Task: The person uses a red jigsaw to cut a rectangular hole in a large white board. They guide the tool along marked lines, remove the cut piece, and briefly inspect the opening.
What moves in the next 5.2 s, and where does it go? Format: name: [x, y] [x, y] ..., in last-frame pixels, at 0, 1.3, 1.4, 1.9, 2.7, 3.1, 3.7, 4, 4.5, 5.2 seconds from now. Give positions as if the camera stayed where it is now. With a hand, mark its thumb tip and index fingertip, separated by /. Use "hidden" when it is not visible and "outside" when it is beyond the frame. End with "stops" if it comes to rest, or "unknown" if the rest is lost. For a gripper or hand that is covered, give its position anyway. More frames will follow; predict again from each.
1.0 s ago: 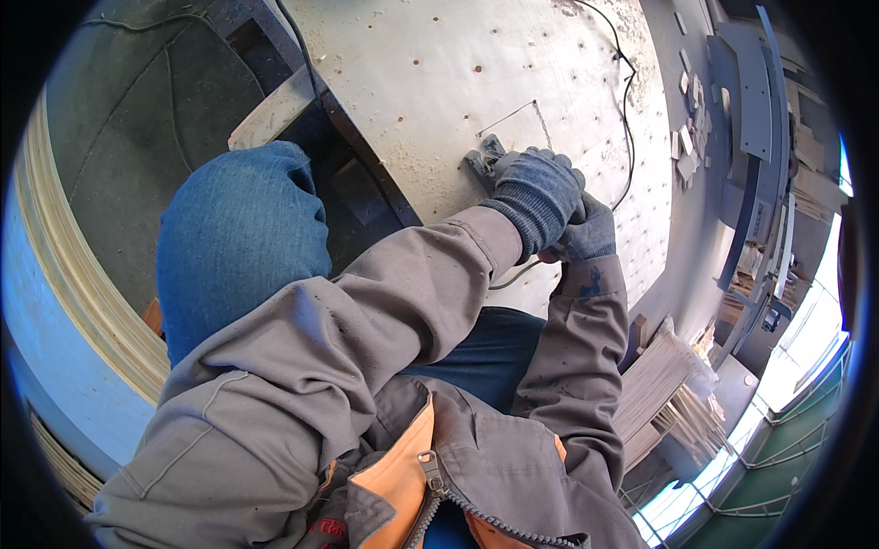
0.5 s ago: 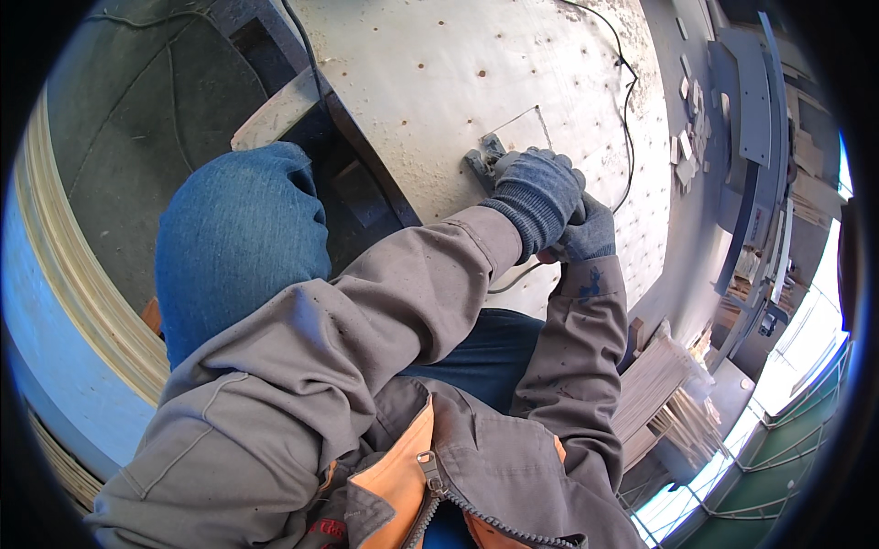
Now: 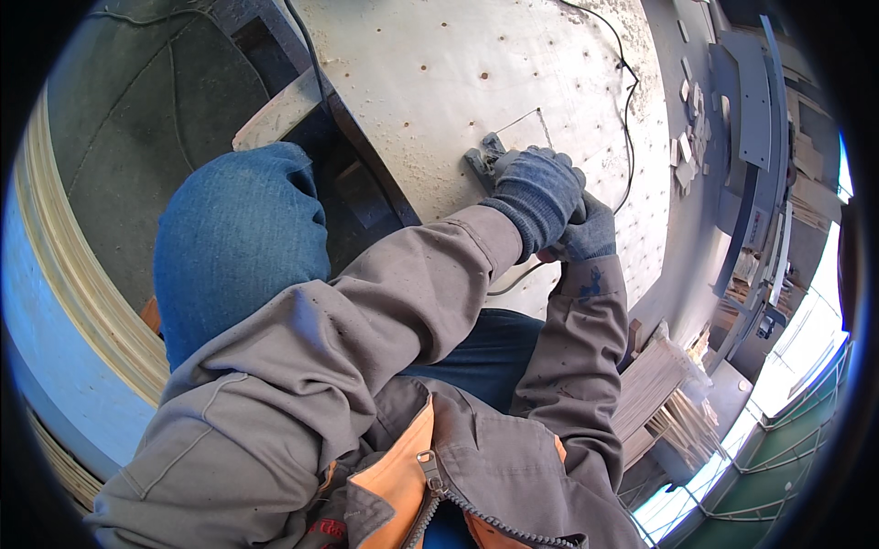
red and grey jigsaw: [529, 203] [523, 193] [523, 190] [520, 193] [531, 188] [537, 185] [537, 191] [535, 189] [533, 190] [622, 281]
left hand: [568, 212]/[561, 183] [557, 207]/[557, 174] [558, 202]/[556, 173] [557, 191]/[550, 178] [567, 58]/[575, 14] [642, 59]/[643, 19] [649, 71]/[660, 41] [641, 76]/[648, 43] [644, 91]/[645, 58] [627, 100]/[637, 76]
right hand: [546, 218]/[555, 193] [543, 207]/[553, 181] [542, 206]/[551, 180] [539, 210]/[548, 180] [531, 197]/[538, 180] [525, 206]/[540, 191] [527, 209]/[540, 196] [529, 210]/[542, 194] [537, 211]/[546, 195] [625, 288]/[623, 290]

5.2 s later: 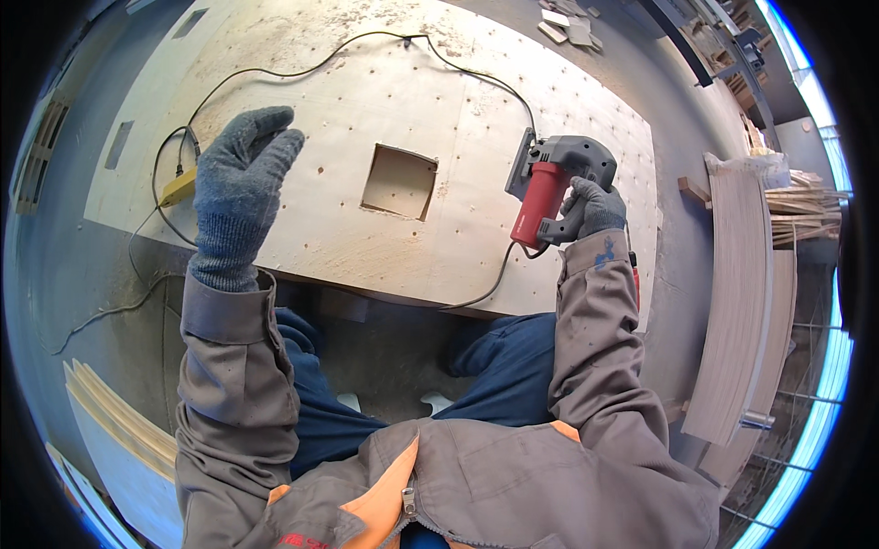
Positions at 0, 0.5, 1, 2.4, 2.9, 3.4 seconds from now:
red and grey jigsaw: [554, 181] [600, 207] [583, 203] [571, 227] stops
left hand: [293, 139]/[290, 115] [328, 159]/[325, 131] [337, 173]/[334, 141] [312, 191]/[306, 163] [309, 187]/[301, 159] [311, 197]/[303, 166]
right hand: [575, 181]/[580, 183] [623, 214]/[612, 206] [611, 210]/[603, 204] [448, 178]/[464, 160] [397, 190]/[411, 166] [385, 182]/[409, 168]

